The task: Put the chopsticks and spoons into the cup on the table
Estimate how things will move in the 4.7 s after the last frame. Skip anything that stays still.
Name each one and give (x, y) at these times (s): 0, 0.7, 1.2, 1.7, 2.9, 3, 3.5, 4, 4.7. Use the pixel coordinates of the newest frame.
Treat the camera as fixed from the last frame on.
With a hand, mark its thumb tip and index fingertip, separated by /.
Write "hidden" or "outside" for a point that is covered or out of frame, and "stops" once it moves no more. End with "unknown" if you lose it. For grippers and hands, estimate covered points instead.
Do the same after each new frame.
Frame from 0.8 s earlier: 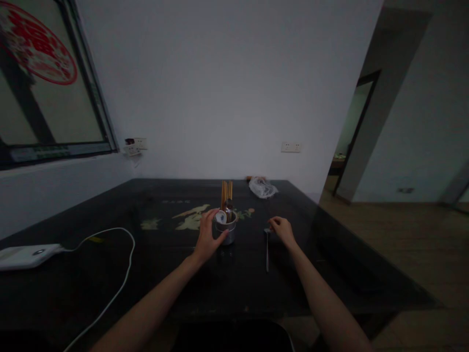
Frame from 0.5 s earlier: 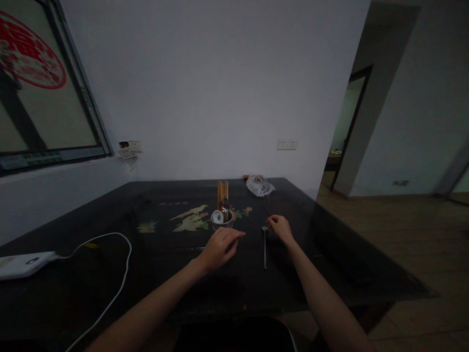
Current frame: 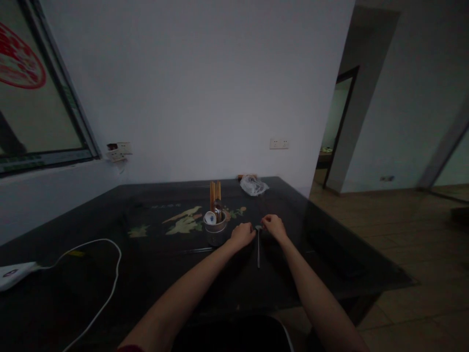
long-handled metal spoon: (259, 244) (260, 252) (247, 251) (235, 236) (219, 204) (220, 207) (220, 214) stops
left hand: (255, 231)/(252, 233) (261, 241)/(258, 237) (253, 243)/(253, 245) (247, 225)/(243, 228) (225, 197)/(224, 202) (226, 201)/(224, 205) (224, 210)/(222, 214) (226, 210)/(223, 214) (223, 214)/(222, 216)
right hand: (264, 220)/(261, 224) (269, 215)/(266, 219) (269, 215)/(266, 218) (260, 217)/(260, 221) (212, 239)/(220, 213) stops

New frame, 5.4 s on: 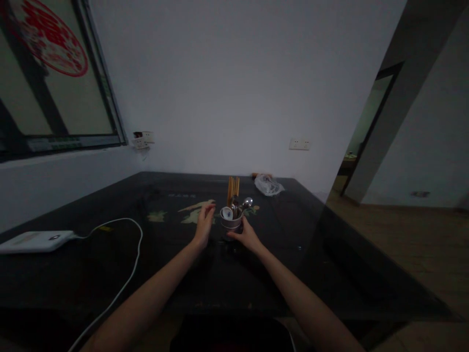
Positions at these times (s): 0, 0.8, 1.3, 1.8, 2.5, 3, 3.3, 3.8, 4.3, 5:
metal utensil cup: (231, 226) (231, 226) (236, 225) (253, 226) (280, 224) stops
left hand: (213, 207)/(215, 205) (220, 217)/(226, 216) (226, 225)/(229, 216) (244, 227)/(245, 216) (271, 228)/(272, 216) (274, 232)/(275, 218) (275, 235)/(275, 218) (275, 236)/(275, 218) (275, 236)/(275, 218) (264, 227)/(268, 226)
right hand: (228, 234)/(236, 211) (228, 236)/(234, 218) (232, 236)/(237, 220) (249, 237)/(252, 220) (278, 234)/(280, 220) (280, 233)/(283, 220) (281, 232)/(283, 219) (281, 233)/(284, 219) (281, 233)/(284, 218) (280, 243)/(278, 241)

